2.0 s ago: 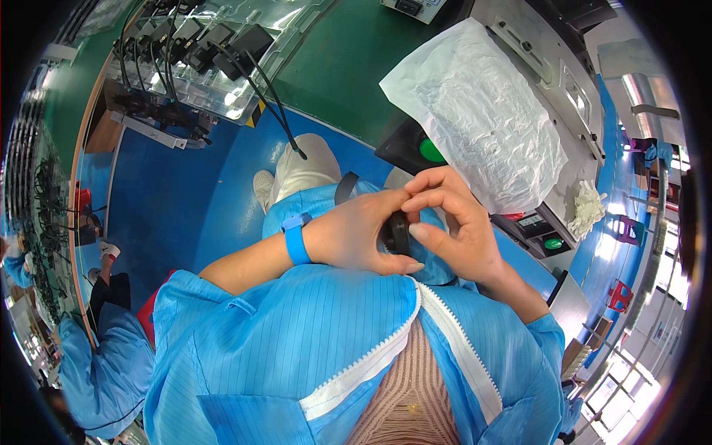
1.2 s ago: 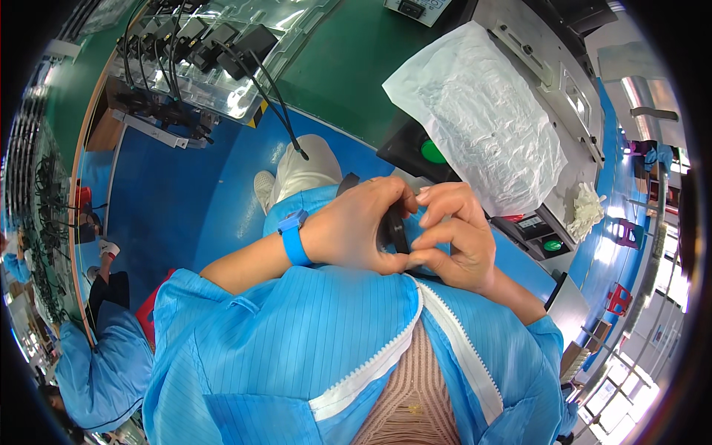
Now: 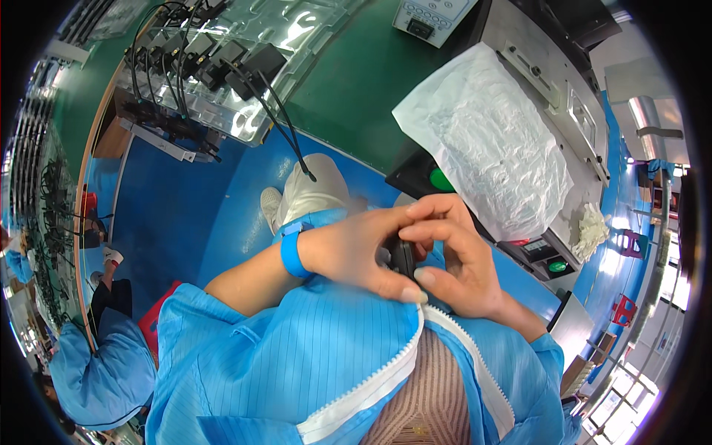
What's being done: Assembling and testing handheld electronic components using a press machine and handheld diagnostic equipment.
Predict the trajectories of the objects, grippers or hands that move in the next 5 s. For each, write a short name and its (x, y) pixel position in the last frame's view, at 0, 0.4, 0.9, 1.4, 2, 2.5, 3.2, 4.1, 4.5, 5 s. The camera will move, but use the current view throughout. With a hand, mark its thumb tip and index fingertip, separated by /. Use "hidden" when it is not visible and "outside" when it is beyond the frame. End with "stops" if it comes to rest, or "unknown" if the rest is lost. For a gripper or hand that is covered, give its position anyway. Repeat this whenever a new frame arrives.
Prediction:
black power adapter with cable: (400, 257) (397, 259) (400, 259) (413, 261) (433, 264) (437, 263) (439, 264) (430, 265) (436, 268) (439, 268)
left hand: (410, 306)/(430, 242) (409, 303)/(424, 264) (414, 288)/(425, 267) (431, 297)/(428, 267) (450, 294)/(434, 270) (453, 294)/(442, 267) (453, 294)/(435, 269) (446, 300)/(422, 270) (448, 299)/(414, 270) (448, 300)/(412, 272)
right hand: (415, 276)/(407, 233) (406, 277)/(392, 232) (414, 269)/(404, 235) (432, 267)/(419, 236) (452, 262)/(439, 244) (457, 255)/(441, 243) (458, 254)/(446, 242) (455, 261)/(464, 266) (459, 263)/(467, 269) (463, 266)/(471, 273)

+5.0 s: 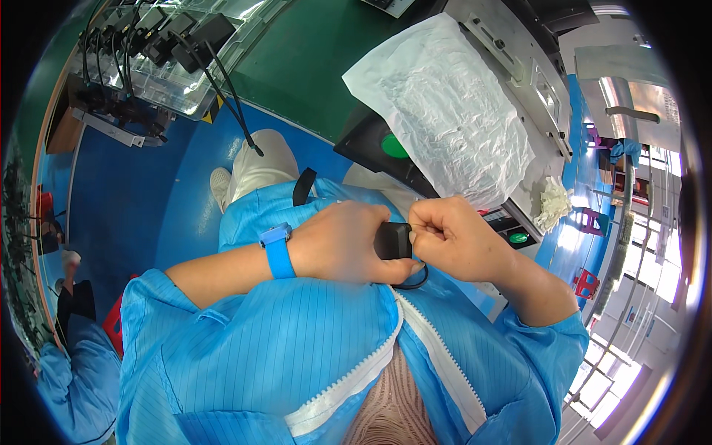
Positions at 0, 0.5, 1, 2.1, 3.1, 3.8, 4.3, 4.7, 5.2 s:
black power adapter with cable: (395, 240) (384, 238) (348, 219) (294, 213) (299, 222) (296, 224) (300, 220) (303, 221) (309, 220)
left hand: (407, 273)/(367, 245) (404, 270)/(376, 243) (378, 253)/(362, 222) (262, 222)/(276, 210) (276, 231)/(276, 220) (302, 242)/(292, 217) (310, 237)/(304, 212) stops
right hand: (421, 237)/(429, 244) (403, 229)/(416, 246) (390, 215)/(383, 203) (311, 218)/(296, 198) (309, 226)/(299, 215) (320, 233)/(308, 213) (331, 236)/(308, 222) (332, 238)/(312, 223) (331, 238)/(320, 220)

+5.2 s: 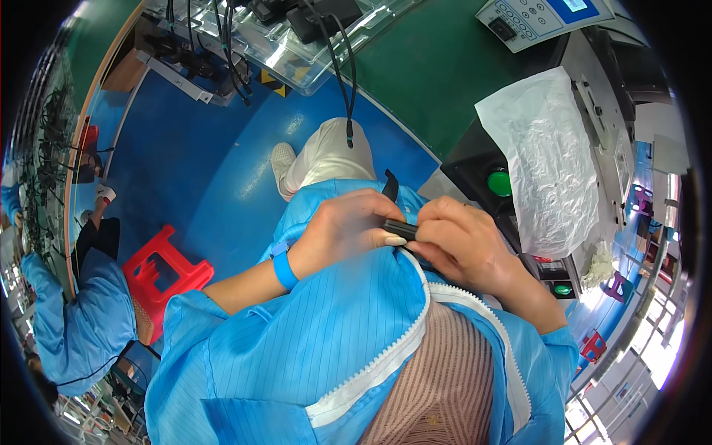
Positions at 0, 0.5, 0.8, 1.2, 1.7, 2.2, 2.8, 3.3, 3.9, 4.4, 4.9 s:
black power adapter with cable: (400, 229) (402, 215) (404, 222) (417, 227) (419, 228) (419, 231) (418, 234) (418, 235) (413, 248) (414, 238) (410, 237)
left hand: (396, 244)/(399, 220) (411, 265)/(410, 172) (428, 279)/(426, 176) (435, 259)/(441, 218) (429, 259)/(442, 218) (426, 258)/(439, 228) (427, 260)/(437, 225) (424, 262)/(434, 227) (423, 273)/(439, 235) (424, 274)/(439, 233) (418, 275)/(431, 243)
right hand: (417, 252)/(415, 233) (409, 237)/(423, 223) (413, 245)/(426, 232) (453, 235)/(449, 216) (438, 226)/(435, 206) (428, 239)/(428, 188) (431, 229)/(422, 191) (428, 217)/(416, 193) (417, 211)/(405, 210) (433, 202)/(409, 201) (409, 238)/(396, 210)

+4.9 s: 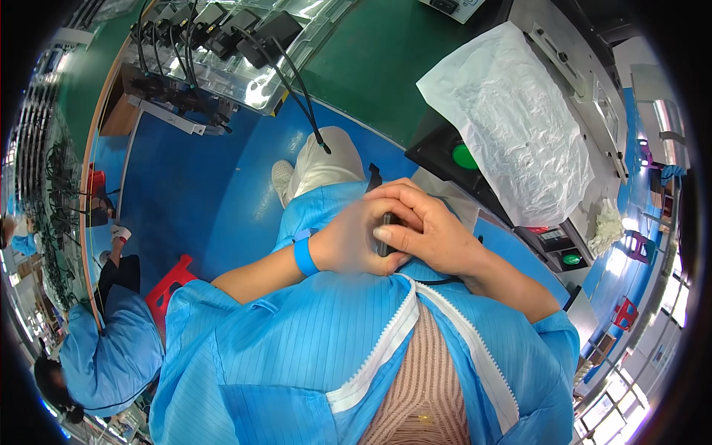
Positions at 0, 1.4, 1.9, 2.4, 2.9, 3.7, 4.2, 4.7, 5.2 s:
black power adapter with cable: (387, 228) (388, 224) (381, 218) (389, 209) (372, 227) (356, 226) (361, 230) (367, 230) (367, 231)
left hand: (402, 265)/(411, 231) (379, 251)/(400, 202) (390, 244)/(404, 185) (412, 238)/(397, 186) (368, 241)/(371, 211) (362, 234)/(364, 224) (344, 208)/(369, 219) (352, 223)/(370, 221) (350, 235)/(364, 220)
right hand: (383, 229)/(371, 205) (385, 185)/(375, 186) (417, 185)/(411, 184) (394, 225)/(403, 200) (390, 234)/(382, 218) (381, 234)/(363, 211) (378, 237)/(366, 219) (378, 237)/(379, 226) (376, 239)/(376, 225)

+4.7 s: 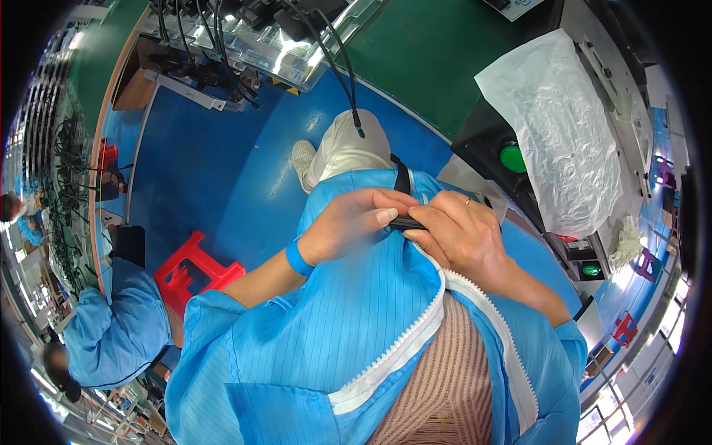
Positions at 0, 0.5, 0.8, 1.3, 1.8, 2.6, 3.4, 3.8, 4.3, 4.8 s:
black power adapter with cable: (405, 222) (406, 224) (408, 225) (407, 224) (406, 225) (433, 221) (437, 219) (488, 235) (525, 249) (614, 364)
left hand: (390, 214)/(407, 213) (386, 227)/(402, 211) (388, 227)/(400, 213) (390, 225)/(400, 212) (394, 198)/(397, 217) (416, 202)/(421, 211) (409, 226)/(443, 199) (467, 274)/(500, 203) (475, 278)/(522, 208) (545, 356)/(660, 335)
right hand: (416, 231)/(419, 220) (414, 233)/(417, 219) (410, 234)/(421, 223) (411, 232)/(421, 221) (409, 234)/(421, 226) (442, 226)/(438, 210) (452, 223)/(451, 201) (494, 254)/(503, 234) (508, 258)/(522, 230) (622, 263)/(636, 267)

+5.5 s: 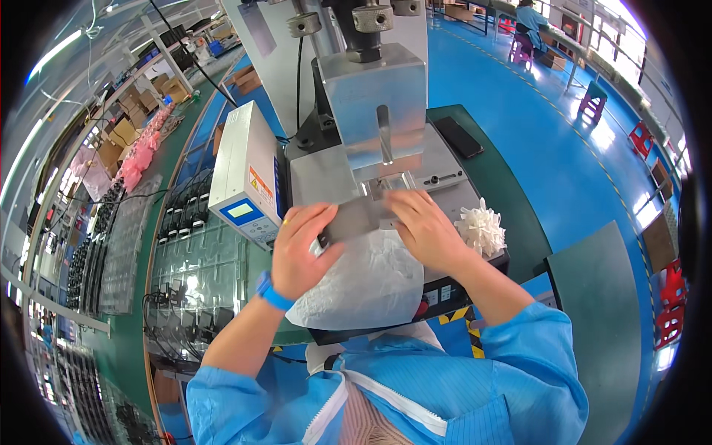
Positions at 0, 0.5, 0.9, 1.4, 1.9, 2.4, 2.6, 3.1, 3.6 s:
black power adapter with cable: (349, 220) (378, 189) (382, 191) (385, 189) (389, 185) hidden hidden hidden hidden
white plastic sheet: (358, 280) (358, 280) (358, 280) (358, 280) (358, 277) (396, 210) (410, 192) (411, 210) (411, 210)
left hand: (344, 246)/(337, 210) (381, 198)/(367, 183) (386, 200)/(378, 181) (386, 199)/(379, 181) (349, 212)/(336, 186) (333, 257)/(323, 228) (343, 261)/(332, 232) (347, 284)/(334, 245) (336, 332)/(315, 279)
right hand: (399, 220)/(390, 205) (423, 257)/(420, 248) (425, 260)/(421, 251) (417, 252)/(416, 229) (419, 244)/(421, 228) (439, 142)/(438, 142) (454, 130)/(448, 131) (483, 165)/(486, 139) (493, 286)/(513, 218)

